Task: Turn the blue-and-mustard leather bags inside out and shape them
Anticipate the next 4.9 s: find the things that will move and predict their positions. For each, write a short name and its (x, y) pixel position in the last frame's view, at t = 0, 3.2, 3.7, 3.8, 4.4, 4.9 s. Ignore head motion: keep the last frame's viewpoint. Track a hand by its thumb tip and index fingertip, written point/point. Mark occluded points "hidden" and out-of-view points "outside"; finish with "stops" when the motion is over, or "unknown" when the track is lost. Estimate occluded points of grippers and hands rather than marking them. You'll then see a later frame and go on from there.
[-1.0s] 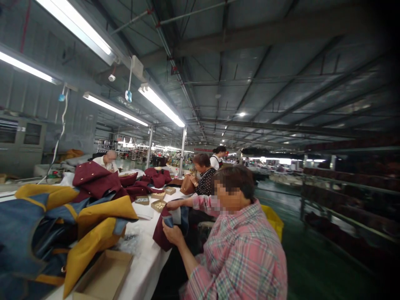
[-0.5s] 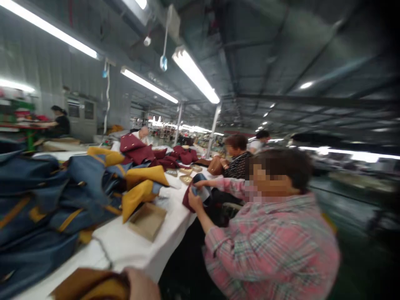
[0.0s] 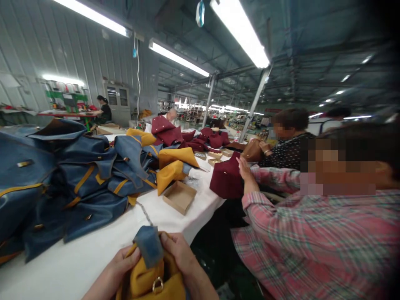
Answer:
blue-and-mustard leather bag: (150, 271) hidden hidden hidden outside (120, 294)

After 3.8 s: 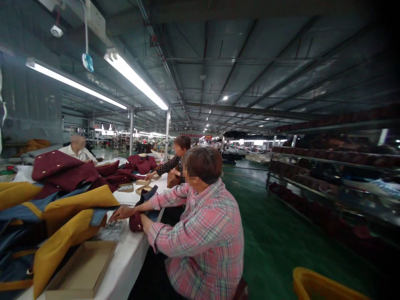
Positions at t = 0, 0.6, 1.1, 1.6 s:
right hand: (106, 215)/(117, 225) outside outside unknown

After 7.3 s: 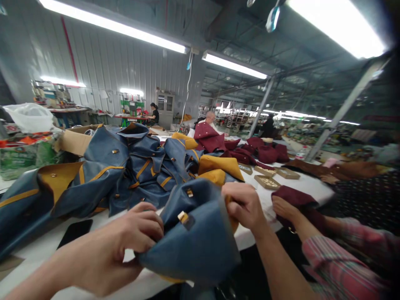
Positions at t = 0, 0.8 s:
blue-and-mustard leather bag: (193, 233) (153, 252)
right hand: (224, 206)/(234, 211) (165, 257)/(160, 232)

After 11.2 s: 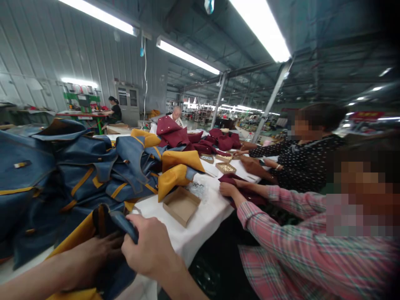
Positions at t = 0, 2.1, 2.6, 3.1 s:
blue-and-mustard leather bag: (97, 242) outside (38, 275) (57, 266)
left hand: (104, 279)/(130, 258) (39, 259)/outside (12, 249)/outside (37, 216)/(39, 196)

